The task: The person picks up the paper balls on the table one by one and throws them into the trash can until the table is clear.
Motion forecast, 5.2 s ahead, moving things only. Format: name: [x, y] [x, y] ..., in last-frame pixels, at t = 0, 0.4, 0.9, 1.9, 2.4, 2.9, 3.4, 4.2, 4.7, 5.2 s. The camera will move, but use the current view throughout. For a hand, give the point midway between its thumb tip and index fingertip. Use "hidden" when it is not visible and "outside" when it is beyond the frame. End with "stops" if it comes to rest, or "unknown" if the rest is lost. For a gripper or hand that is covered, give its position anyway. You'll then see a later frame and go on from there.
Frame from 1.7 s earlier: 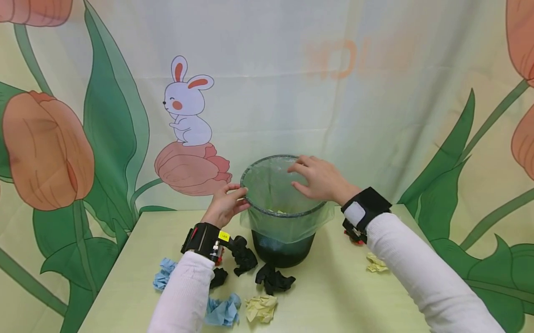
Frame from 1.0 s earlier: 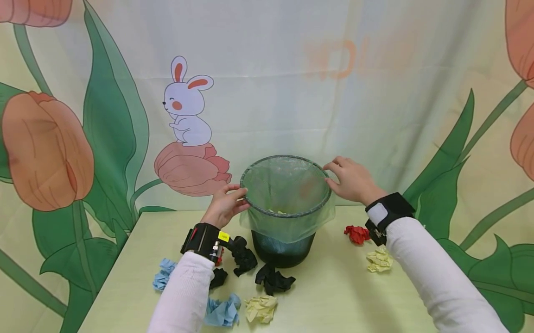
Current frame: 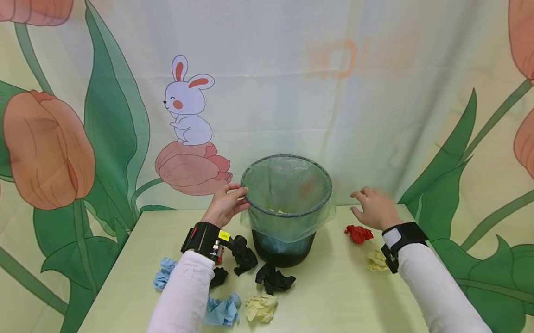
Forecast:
yellow paper ball: [378, 262] [378, 262] [378, 262] [371, 265] [366, 268] [364, 271] [365, 255] [359, 231] [355, 214] [352, 200]
right hand: [336, 199] [341, 220] [344, 233] [349, 255] [347, 258] [345, 261] [343, 251] [340, 223] [338, 210] [334, 198]

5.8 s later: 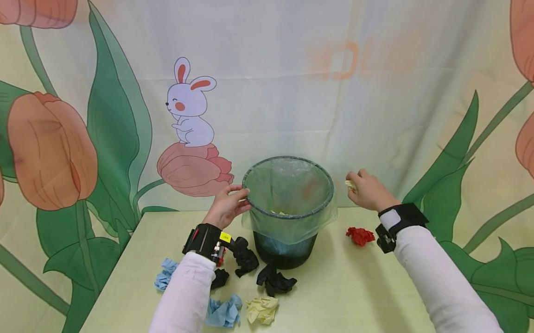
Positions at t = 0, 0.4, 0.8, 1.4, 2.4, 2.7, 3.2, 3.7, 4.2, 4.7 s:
yellow paper ball: [351, 185] [347, 175] [345, 169] [336, 167] [308, 176] [305, 177] [305, 189] hidden hidden hidden
right hand: [334, 184] [330, 175] [328, 170] [318, 167] [292, 175] [289, 177] [289, 177] [300, 173] [323, 173] [332, 190]

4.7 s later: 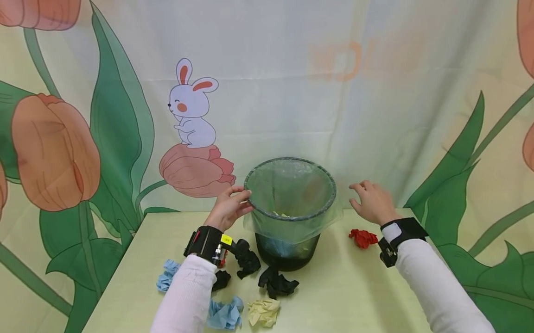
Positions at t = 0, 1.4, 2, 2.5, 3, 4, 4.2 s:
red paper ball: [363, 239] [358, 241] [354, 250] [355, 257] [356, 264] [358, 247] [357, 237]
right hand: [335, 191] [341, 236] [336, 245] [337, 255] [341, 259] [342, 238] [340, 231]

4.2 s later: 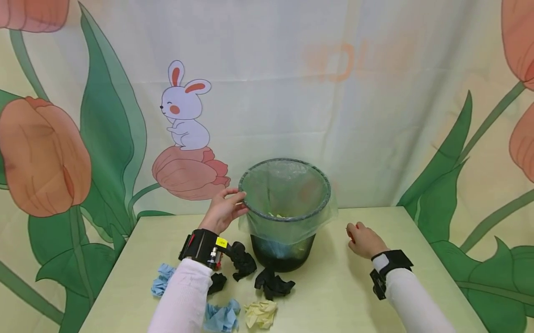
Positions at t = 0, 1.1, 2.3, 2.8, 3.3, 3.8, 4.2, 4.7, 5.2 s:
red paper ball: [352, 236] [345, 199] [337, 172] [327, 172] [314, 174] [300, 182] [295, 185] hidden hidden
right hand: [335, 230] [329, 202] [323, 177] [312, 174] [298, 178] [284, 181] [279, 182] [282, 184] [297, 177]

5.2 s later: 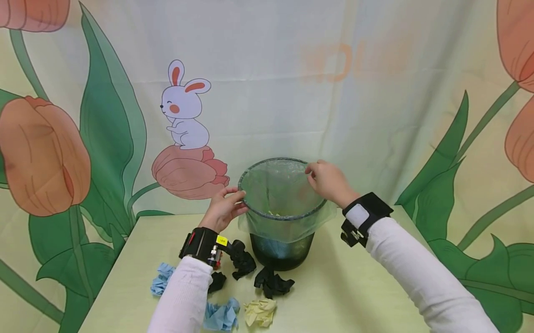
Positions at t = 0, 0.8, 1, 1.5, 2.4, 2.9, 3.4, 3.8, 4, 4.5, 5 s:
left hand: [240, 189] [240, 188] [240, 188] [240, 188] [239, 188] [234, 198] [237, 223] [249, 246] [254, 258] [263, 284] [267, 295]
right hand: [297, 174] [314, 183] [316, 183] stops

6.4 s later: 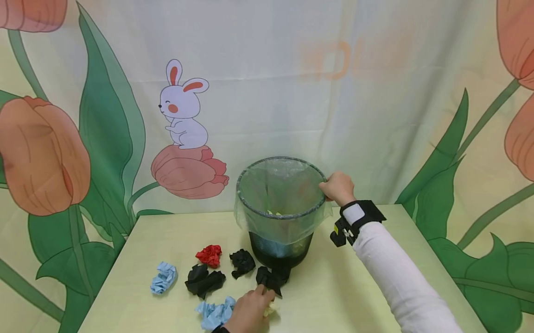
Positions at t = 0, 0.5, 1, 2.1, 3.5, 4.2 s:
yellow paper ball: [268, 309] [268, 291] [266, 274] [259, 234] [273, 182] [281, 173]
left hand: [264, 293] [261, 278] [260, 264] [253, 227] [267, 182] [273, 176]

